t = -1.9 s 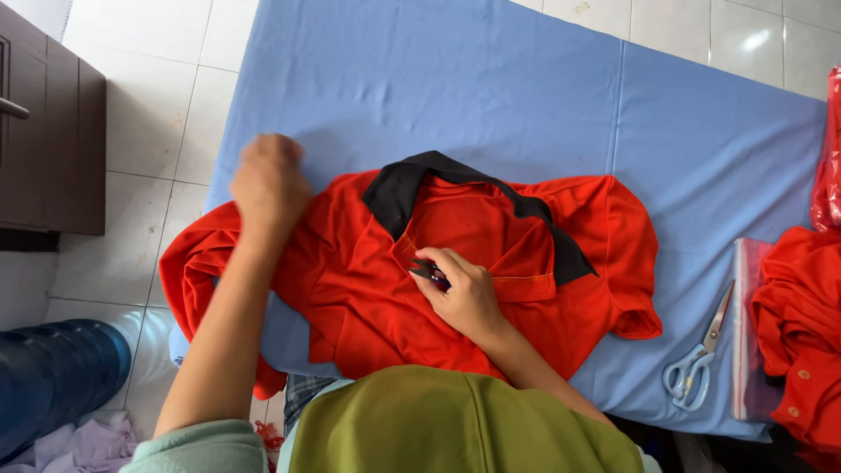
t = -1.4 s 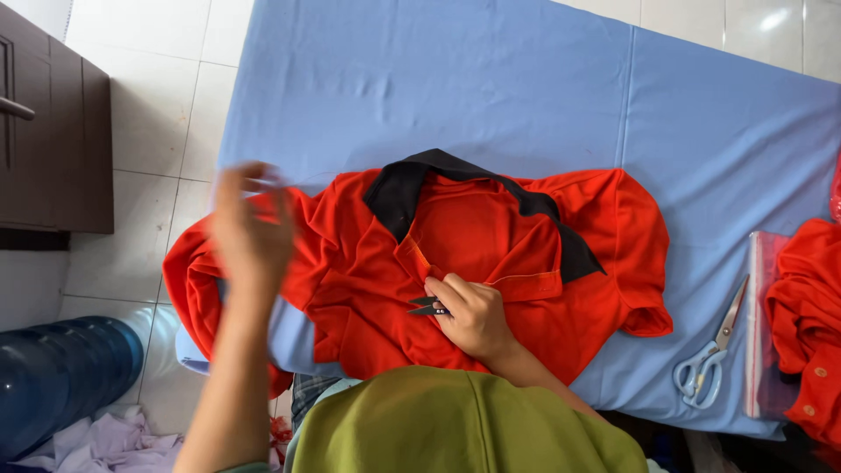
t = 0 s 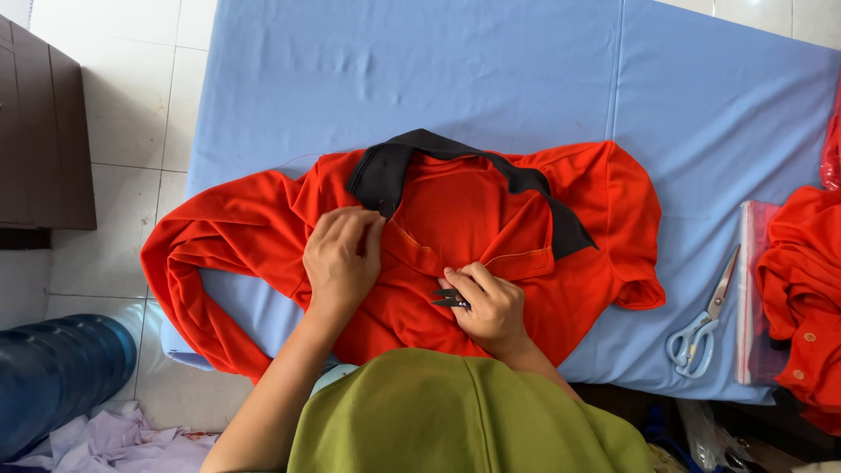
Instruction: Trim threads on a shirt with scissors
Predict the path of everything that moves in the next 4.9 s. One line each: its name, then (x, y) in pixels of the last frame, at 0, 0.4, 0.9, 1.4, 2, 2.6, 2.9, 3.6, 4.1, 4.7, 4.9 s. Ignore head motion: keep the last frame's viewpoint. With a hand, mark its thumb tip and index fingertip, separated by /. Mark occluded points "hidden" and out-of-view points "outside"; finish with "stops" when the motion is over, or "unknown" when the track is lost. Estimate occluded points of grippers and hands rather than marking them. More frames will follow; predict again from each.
red long-sleeved polo shirt with black collar: (420, 269) (421, 270) (425, 264) (422, 265) (422, 266) (426, 263) stops
small black thread snips: (451, 298) (451, 297) (454, 295) (450, 296) (451, 297) (479, 293) (483, 296) (459, 277) (454, 279) (464, 278) (464, 279)
left hand: (375, 217)/(376, 219) (383, 206)/(377, 193) (234, 212)/(249, 221) (282, 249)/(277, 225) (377, 229)/(378, 238) (440, 260)/(438, 261) (432, 253)/(424, 267) (434, 256)/(421, 262) (434, 258)/(421, 264) (379, 225)/(386, 232) (400, 246)/(398, 234)
right hand: (444, 278)/(448, 274) (443, 278)/(448, 275) (445, 276)/(447, 275) (442, 276)/(445, 274) (443, 276)/(445, 275) (453, 277)/(460, 285) (458, 278)/(463, 284) (447, 285)/(458, 277) (446, 285)/(456, 283) stops

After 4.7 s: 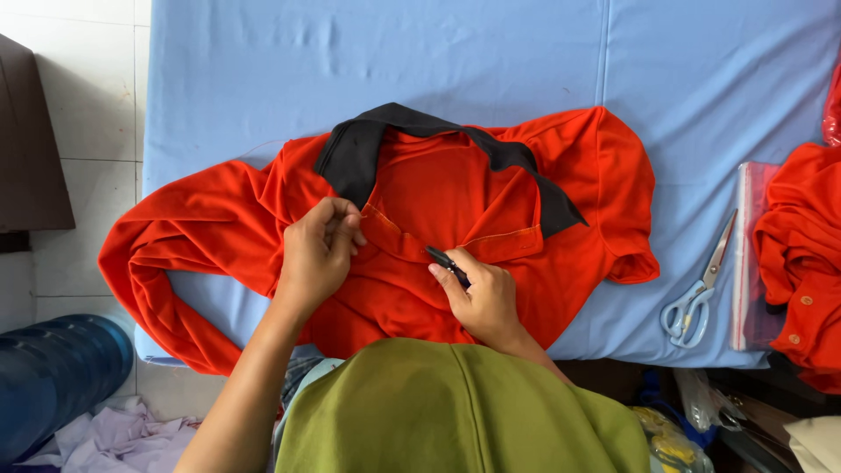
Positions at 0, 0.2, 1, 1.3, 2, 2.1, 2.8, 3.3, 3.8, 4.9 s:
small black thread snips: (447, 264) (447, 265) (445, 265) (445, 264) (445, 264) (445, 264) (390, 242) (381, 240) (379, 239) (390, 238)
left hand: (352, 215)/(360, 222) (375, 236)/(372, 223) (352, 224)/(355, 225) (365, 231)/(362, 235) (382, 226)/(373, 223) (378, 223)/(371, 230) (358, 223)/(353, 231) (356, 224)/(348, 229) (354, 222)/(348, 229) (348, 223)/(345, 229)
right hand: (435, 267)/(441, 271) (434, 266)/(440, 272) (433, 270)/(440, 268) (432, 270)/(439, 268) (433, 270)/(441, 269) (433, 270)/(441, 269) (384, 249)/(394, 247) (376, 247)/(392, 249) (374, 249)/(392, 249) (382, 242)/(396, 249)

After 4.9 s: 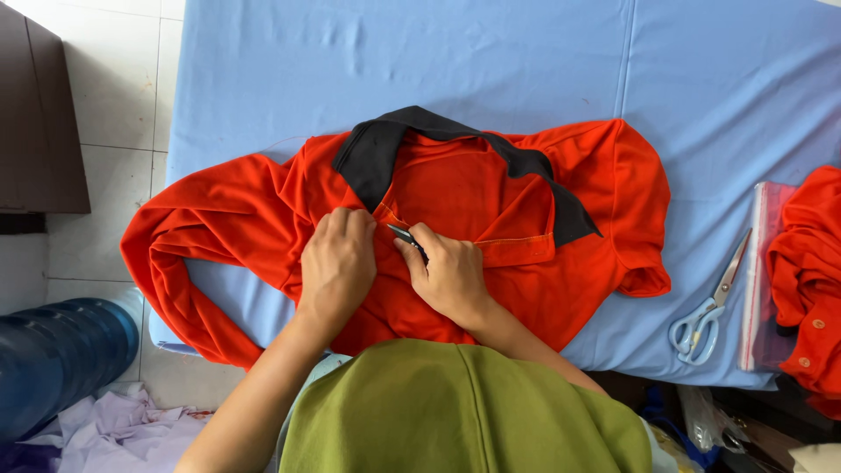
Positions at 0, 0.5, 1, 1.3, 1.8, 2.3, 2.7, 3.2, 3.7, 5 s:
red long-sleeved polo shirt with black collar: (423, 248) (420, 249) (420, 250) (419, 249) (420, 258) (420, 258) (426, 254) (455, 266) (461, 262) (501, 28)
small black thread snips: (407, 238) (387, 228) (384, 226) (380, 224) (448, 223) (524, 221) (606, 231) (683, 241) (697, 253) (665, 198)
left hand: (367, 221)/(363, 227) (360, 218)/(358, 227) (361, 218)/(359, 227) (361, 217)/(359, 226) (181, 265)/(171, 252) outside/(9, 458) (179, 242)/(113, 217) (248, 258)/(238, 232) (265, 162)/(242, 133) (357, 117)/(330, 91)
right hand: (400, 241)/(413, 249) (384, 239)/(401, 240) (380, 235)/(396, 234) (378, 232)/(395, 236) (441, 209)/(440, 225) (504, 220)/(500, 210) (563, 196)/(575, 210) (674, 238)/(670, 226) (673, 241)/(689, 226) (609, 217)/(662, 177)

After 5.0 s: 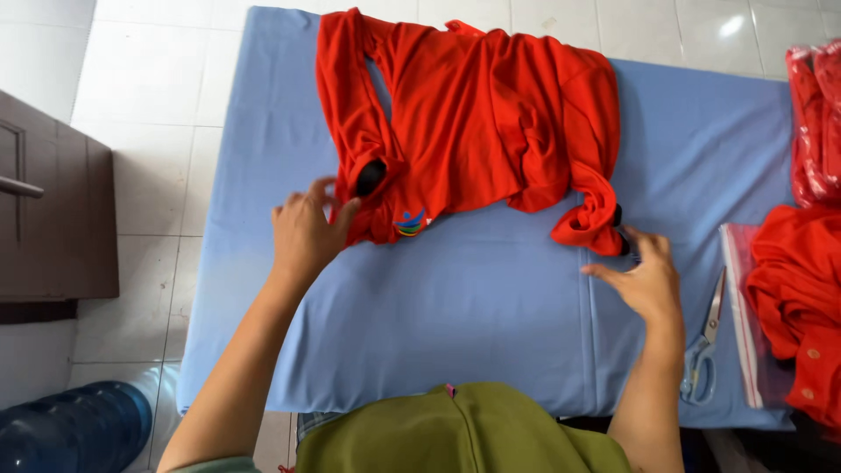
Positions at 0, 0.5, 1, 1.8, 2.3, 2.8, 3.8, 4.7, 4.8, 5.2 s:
red long-sleeved polo shirt with black collar: (467, 125) (470, 134) (470, 132) (463, 121) (456, 139) (455, 146) (440, 138) (439, 180) (436, 173) (436, 185)
small black thread snips: (629, 246) (715, 260) (690, 260) (652, 259) (493, 272) (481, 239) (525, 151) (698, 247) (664, 253) (626, 248)
left hand: (356, 202)/(333, 183) (276, 176)/(306, 176) (318, 217)/(326, 208) (372, 248)/(372, 241) (407, 326)/(419, 350) (416, 279)/(419, 285) (294, 184)/(304, 150) (239, 292)/(266, 279) (256, 298)/(277, 291) (250, 282)/(266, 290)
right hand: (583, 267)/(625, 228) (698, 243)/(695, 254) (513, 282)/(535, 240) (625, 235)/(623, 231) (459, 282)/(459, 262) (444, 238)/(438, 233) (513, 145)/(520, 140) (666, 249)/(671, 249) (632, 258)/(641, 266) (593, 249)/(603, 249)

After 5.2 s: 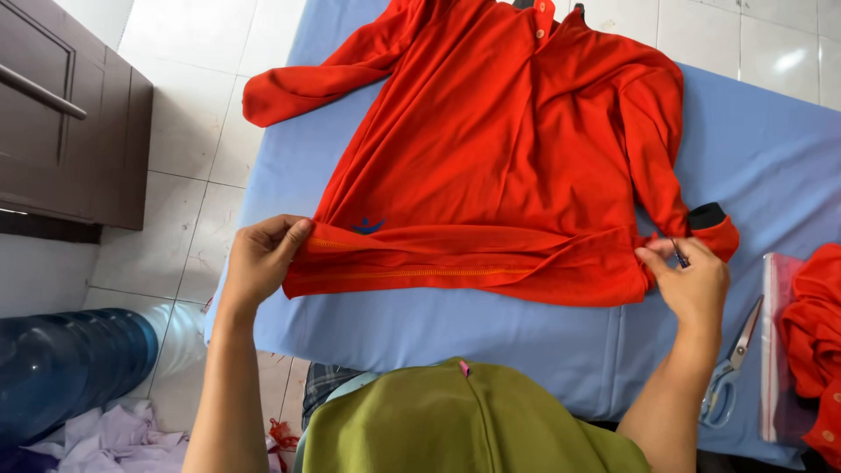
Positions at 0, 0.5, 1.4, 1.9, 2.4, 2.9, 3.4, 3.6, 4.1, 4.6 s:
small black thread snips: (679, 255) (475, 266) (320, 257) (326, 250) (331, 249) (362, 243) (350, 249) (352, 229) (322, 284) (304, 300)
left hand: (305, 220)/(318, 232) (325, 255)/(324, 245) (293, 255)/(296, 257) (306, 249)/(308, 252) (316, 249)/(317, 252) (268, 252)/(280, 260) (183, 322)/(161, 320) (310, 296)/(279, 284) (269, 312)/(281, 305) (279, 299)/(289, 298)
right hand: (643, 251)/(654, 253) (441, 264)/(443, 260) (319, 264)/(327, 259) (325, 254)/(332, 248) (332, 253)/(337, 246) (344, 246)/(350, 240) (330, 257)/(350, 252) (331, 231)/(342, 234) (302, 289)/(296, 278) (305, 305)/(310, 297)

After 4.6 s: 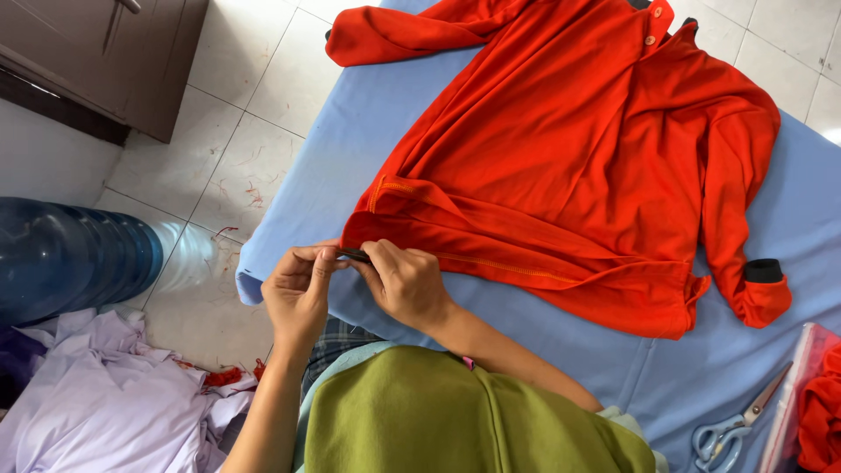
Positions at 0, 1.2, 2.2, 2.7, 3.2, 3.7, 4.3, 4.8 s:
red long-sleeved polo shirt with black collar: (568, 160) (574, 166) (541, 167) (567, 157) (567, 155) (576, 147) (572, 151) (576, 154)
small black thread snips: (355, 255) (376, 240) (714, 347) (721, 327) (679, 299) (702, 319) (673, 347) (680, 353)
left hand: (328, 248)/(337, 249) (362, 238)/(362, 249) (254, 216)/(245, 213) (407, 234)/(414, 235) (367, 207)/(366, 206) (594, 288)/(602, 282) (625, 296)/(620, 298) (514, 220)/(519, 220)
right hand: (354, 261)/(361, 254) (375, 244)/(382, 237) (704, 316)/(704, 313) (685, 303)/(697, 300) (648, 280)/(647, 282) (661, 300)/(668, 293) (635, 322)/(649, 318) (649, 326)/(654, 324)

